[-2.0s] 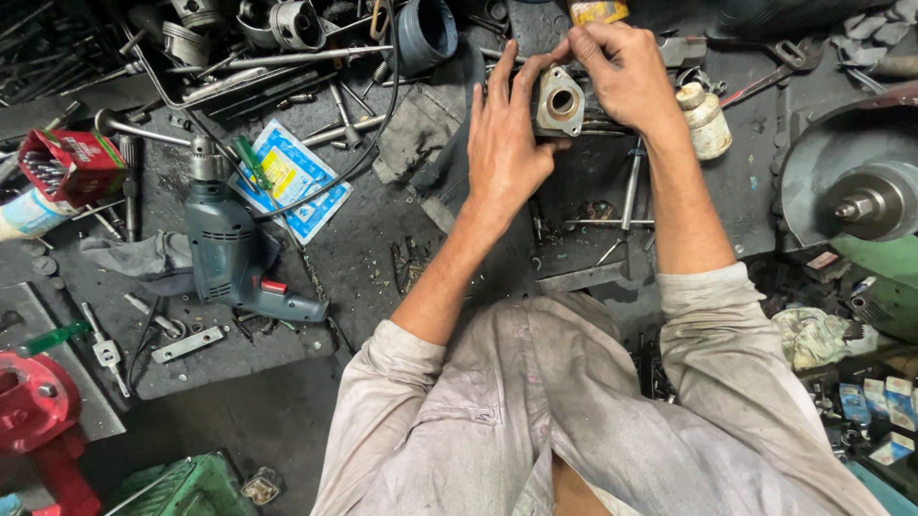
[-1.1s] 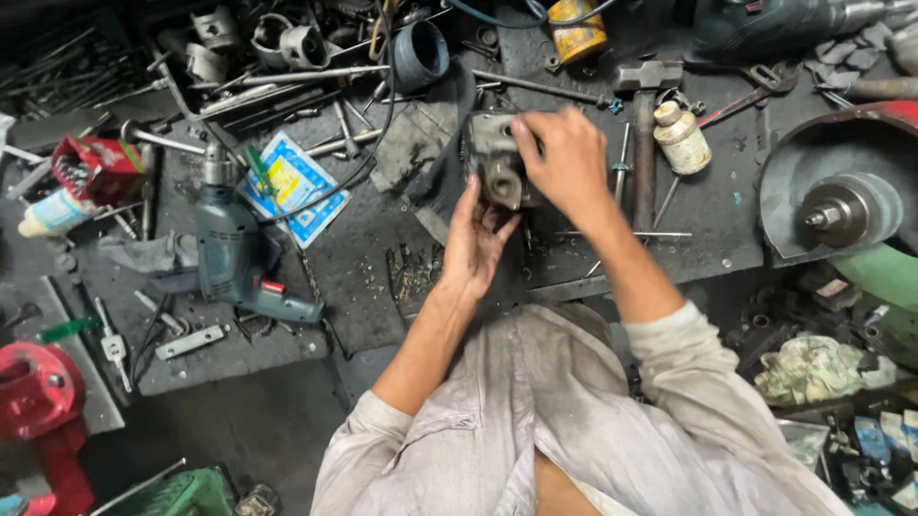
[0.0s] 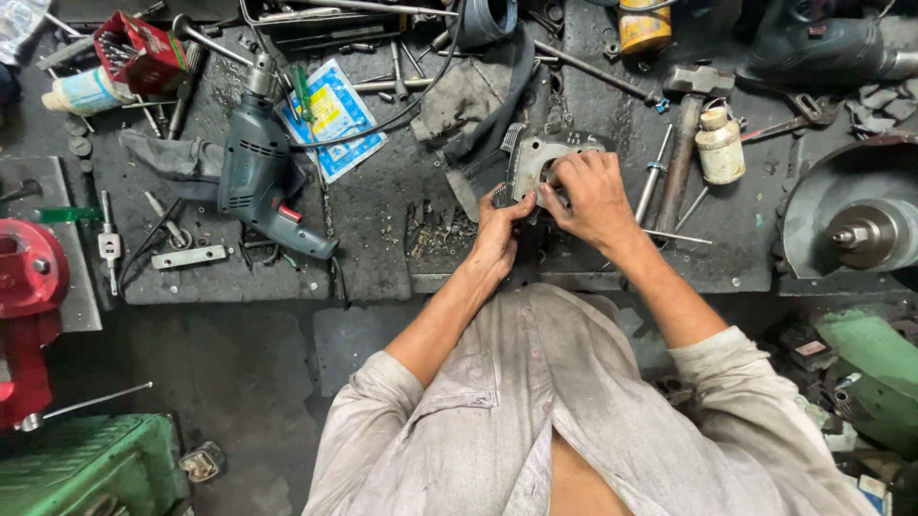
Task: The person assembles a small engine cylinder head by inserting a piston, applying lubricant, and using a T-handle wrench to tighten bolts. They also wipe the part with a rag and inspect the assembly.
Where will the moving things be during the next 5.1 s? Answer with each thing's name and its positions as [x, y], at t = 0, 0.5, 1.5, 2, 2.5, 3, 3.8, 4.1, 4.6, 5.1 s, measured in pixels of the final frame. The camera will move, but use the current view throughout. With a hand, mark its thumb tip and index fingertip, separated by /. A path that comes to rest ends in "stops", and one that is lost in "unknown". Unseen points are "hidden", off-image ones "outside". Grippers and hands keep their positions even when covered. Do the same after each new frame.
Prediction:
small engine cylinder head: [549, 175] [559, 167] [645, 272] [647, 311] [656, 333] [658, 339] [618, 243] [566, 189] [559, 201] [559, 201]
dirty gray rag: [473, 112] [473, 112] [473, 112] [473, 112] [473, 112] [473, 112] [473, 112] [473, 112] [473, 112] [491, 97]
small engine valve: [554, 175] [735, 145] hidden hidden hidden hidden [740, 243] [714, 226] [674, 202] [590, 202]
left hand: [532, 195]/[507, 182] [543, 201]/[510, 163] [546, 313]/[554, 232] [534, 340]/[565, 255] [543, 348]/[582, 243] [555, 374]/[598, 273] [548, 295]/[548, 206] [544, 227]/[522, 169] [483, 195]/[481, 164] [481, 143]/[492, 125]
right hand: [541, 189]/[551, 175] [776, 110]/[781, 114] [692, 254]/[749, 247] [790, 369]/[764, 303] [804, 421]/[779, 363] [810, 369]/[820, 340] [723, 239]/[759, 226] [699, 225]/[732, 205] [652, 214]/[683, 187] [590, 205]/[593, 183]

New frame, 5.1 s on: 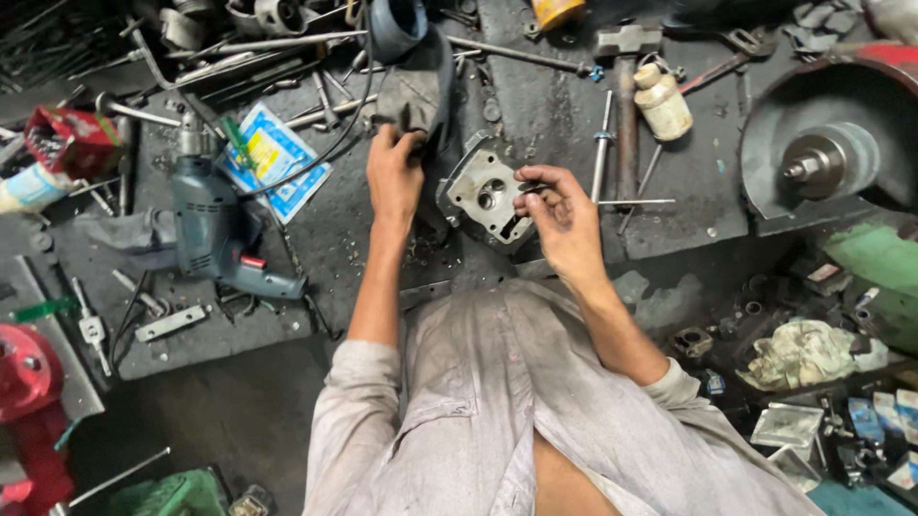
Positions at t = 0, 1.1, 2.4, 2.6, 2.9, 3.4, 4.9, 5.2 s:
small engine cylinder head: [491, 195] [491, 195] [491, 195] [491, 195] [491, 195] [491, 195] [498, 177] [494, 178]
stained white plastic lubricant bottle: [661, 103] [680, 103] [686, 147] [691, 157] [680, 147] [654, 147] [651, 115] [563, 115]
dirty gray rag: [415, 103] [404, 116] [404, 116] [415, 92] [390, 128] [446, 146] [332, 256] [332, 256]
small engine valve: [534, 186] hidden hidden [524, 81] stops
left hand: [414, 153]/[419, 133] [380, 205]/[393, 218] [524, 81]/[529, 65] [441, 122]/[425, 98] [411, 170]/[413, 126] [467, 208]/[483, 162] [481, 231]/[439, 157] [482, 230]/[435, 156]
right hand: [527, 194]/[524, 171] [669, 131]/[747, 84] [690, 177]/[730, 126] [695, 185]/[735, 137] [686, 179]/[720, 127] [662, 176]/[692, 127] [685, 137]/[705, 79] [601, 131]/[612, 64]

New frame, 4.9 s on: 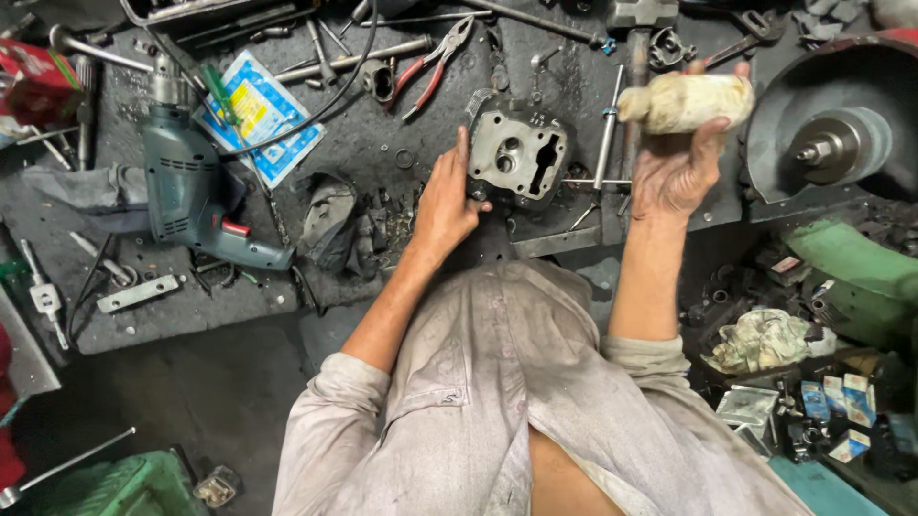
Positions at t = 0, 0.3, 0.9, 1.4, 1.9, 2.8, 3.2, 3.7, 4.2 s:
small engine cylinder head: [516, 153] [510, 155] [492, 155] [494, 157] [494, 155] [495, 152] [507, 153] [515, 149] [521, 161]
stained white plastic lubricant bottle: [688, 103] [601, 93] [525, 115] [530, 114] [528, 113] [530, 113] [567, 93] [704, 80] hidden
left hand: [488, 210]/[455, 126] [490, 209]/[451, 125] [493, 205]/[446, 122] [494, 205]/[446, 122] [494, 206]/[447, 122] [494, 204]/[448, 120] [496, 205]/[449, 121] [489, 205]/[448, 120] [412, 196]/[375, 156]
right hand: [723, 129]/[745, 72] [640, 114]/[655, 44] [548, 113]/[573, 65] [543, 111]/[572, 69] [542, 112]/[573, 68] [550, 112]/[576, 69] [603, 77]/[578, 55] [692, 104]/[737, 44] [696, 106]/[715, 57]

